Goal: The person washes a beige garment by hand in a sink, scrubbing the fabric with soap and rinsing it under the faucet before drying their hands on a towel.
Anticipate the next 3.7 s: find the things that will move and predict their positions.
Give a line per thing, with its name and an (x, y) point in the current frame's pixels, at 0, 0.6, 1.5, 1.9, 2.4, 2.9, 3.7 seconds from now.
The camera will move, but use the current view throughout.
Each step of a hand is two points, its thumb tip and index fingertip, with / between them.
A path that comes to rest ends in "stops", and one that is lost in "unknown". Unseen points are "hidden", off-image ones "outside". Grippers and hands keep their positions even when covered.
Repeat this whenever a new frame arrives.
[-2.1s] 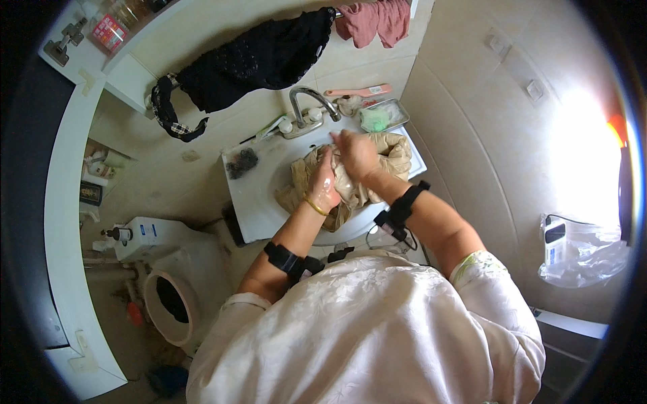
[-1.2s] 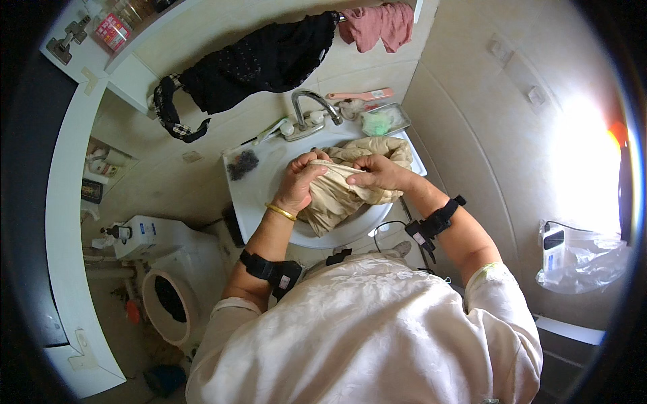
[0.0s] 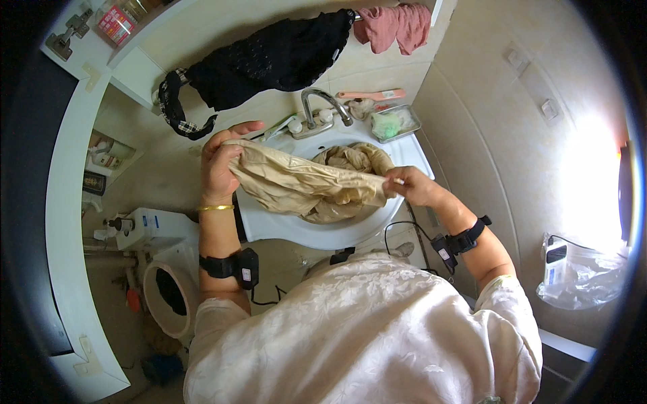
beige garment: (318, 184) (352, 189) (362, 185) (361, 191) (363, 188) (358, 185) (354, 187)
left hand: (231, 148)/(235, 154) (324, 192)/(329, 185) (324, 201)/(334, 192) (322, 201)/(332, 195) (323, 197)/(335, 190) (322, 189)/(331, 188) (326, 178)/(338, 177)
right hand: (387, 177)/(386, 180) (401, 159)/(406, 145) (409, 131)/(409, 130) (415, 138)/(411, 138) (407, 137)/(410, 134) (371, 192)/(371, 183) (381, 162)/(381, 161)

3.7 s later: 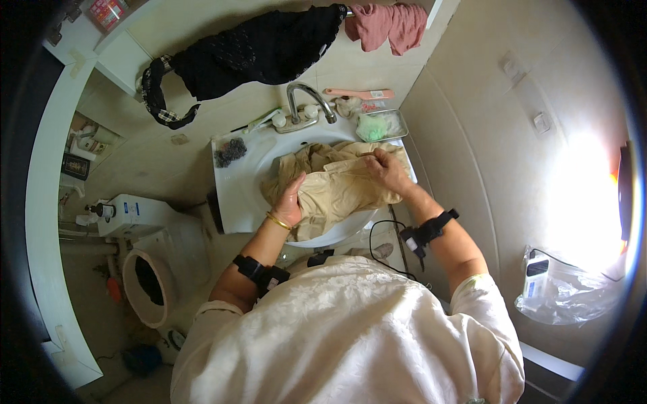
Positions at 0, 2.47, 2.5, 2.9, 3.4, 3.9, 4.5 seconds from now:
beige garment: (334, 186) (333, 187) (333, 186) (329, 168) (310, 176) (297, 182) (310, 180)
left hand: (306, 175)/(318, 174) (313, 175)/(318, 169) (316, 180)/(321, 172) (299, 157)/(313, 162) (331, 159)/(344, 161) (319, 156)/(337, 154) (331, 155)/(349, 158)
right hand: (363, 162)/(363, 161) (369, 170)/(370, 162) (371, 172)/(372, 164) (312, 182)/(312, 176) (331, 144)/(340, 153) (314, 167)/(320, 167) (332, 147)/(340, 152)

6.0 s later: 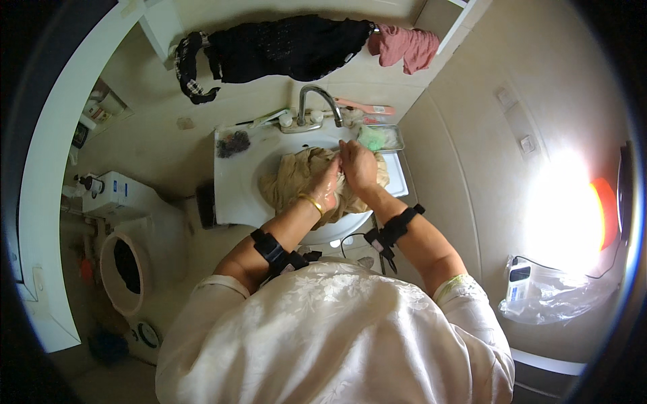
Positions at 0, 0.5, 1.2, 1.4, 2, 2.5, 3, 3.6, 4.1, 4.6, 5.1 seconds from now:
beige garment: (308, 179) (303, 171) (329, 193) (331, 186) (304, 170) (286, 150) (277, 152) (334, 185) (332, 182) stops
left hand: (333, 159)/(347, 158) (312, 154)/(315, 145) (333, 175)/(329, 176) (317, 162)/(305, 169) (251, 123)/(237, 127) (188, 91)/(177, 94) (169, 99)/(163, 106) (321, 189)/(317, 185) (328, 198)/(329, 193) (328, 188)/(335, 192) (330, 188)/(336, 190)
right hand: (340, 153)/(343, 156) (326, 175)/(329, 172) (347, 167)/(347, 168) (363, 187)/(369, 183) (348, 170)/(349, 154) (352, 153)/(347, 145) (338, 119)/(331, 117) (410, 161)/(415, 162) (386, 186)/(393, 170) (401, 157)/(395, 154) (392, 152)/(397, 154)

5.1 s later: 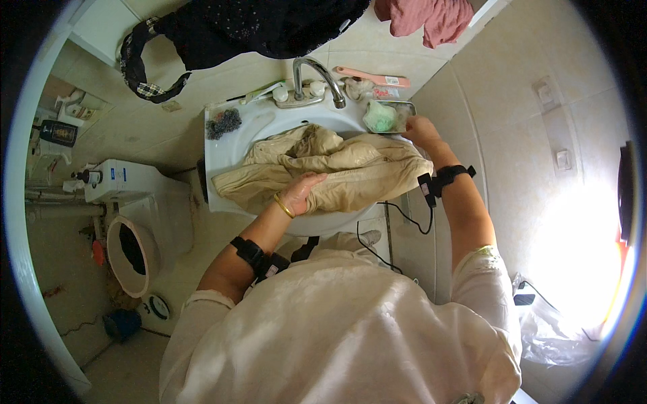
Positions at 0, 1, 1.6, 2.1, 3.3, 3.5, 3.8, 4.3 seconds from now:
beige garment: (326, 168) (327, 164) (309, 164) (296, 166) (301, 163) (301, 160) (307, 166) (335, 175)
left hand: (325, 176)/(333, 178) (321, 174)/(317, 169) (334, 146)/(349, 149) (325, 146)/(344, 144) (340, 140)/(352, 147) (329, 135)/(344, 139) (332, 130)/(341, 142) (321, 162)/(327, 148)
right hand: (400, 129)/(407, 131) (398, 160)/(401, 154) (344, 136)/(350, 141) (308, 162)/(318, 159) (330, 144)/(338, 145) (325, 147)/(333, 144) (354, 118)/(359, 127) (388, 170)/(388, 155)

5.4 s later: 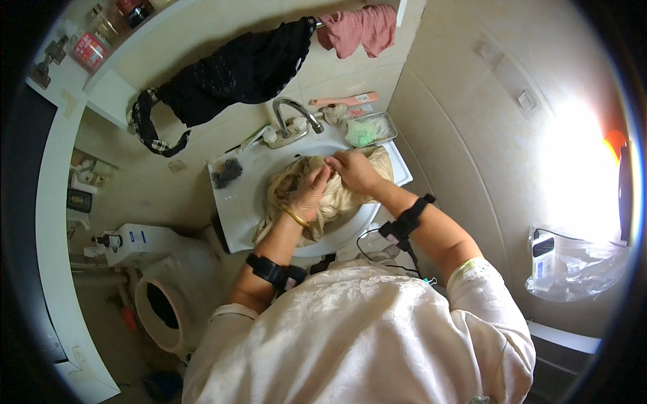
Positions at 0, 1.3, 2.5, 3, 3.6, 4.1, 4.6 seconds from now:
beige garment: (326, 192) (319, 179) (333, 187) (331, 185) (336, 188) (332, 184) (337, 187)
left hand: (330, 174)/(337, 170) (259, 169)/(253, 161) (334, 197)/(334, 194) (331, 194)/(333, 192) (330, 192)/(332, 189) (331, 191)/(335, 186) (332, 188)/(337, 184)
right hand: (335, 161)/(343, 162) (393, 130)/(405, 137) (394, 143)/(384, 134) (391, 143)/(383, 131) (397, 141)/(396, 140) (353, 191)/(351, 184) (400, 168)/(401, 153)

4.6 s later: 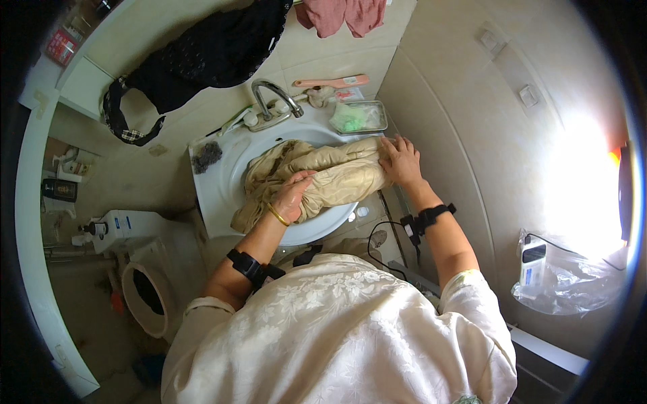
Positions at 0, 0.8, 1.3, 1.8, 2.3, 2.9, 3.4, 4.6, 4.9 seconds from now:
beige garment: (316, 177) (285, 179) (275, 181) (276, 179) (276, 178) (301, 179) (273, 180) (297, 180) (291, 176)
left hand: (311, 178)/(317, 174) (307, 151)/(324, 153) (302, 149)/(328, 151) (312, 149)/(331, 149) (295, 149)/(314, 150) (284, 154)/(295, 151) (293, 148)/(315, 149) (256, 155)/(268, 150) (267, 145)/(281, 147)
right hand: (384, 158)/(386, 142) (320, 148)/(327, 149) (297, 167)/(308, 166) (308, 137)/(319, 142) (290, 148)/(303, 151) (338, 151)/(336, 152) (297, 158)/(305, 163) (348, 169)/(346, 158) (292, 184)/(292, 171)

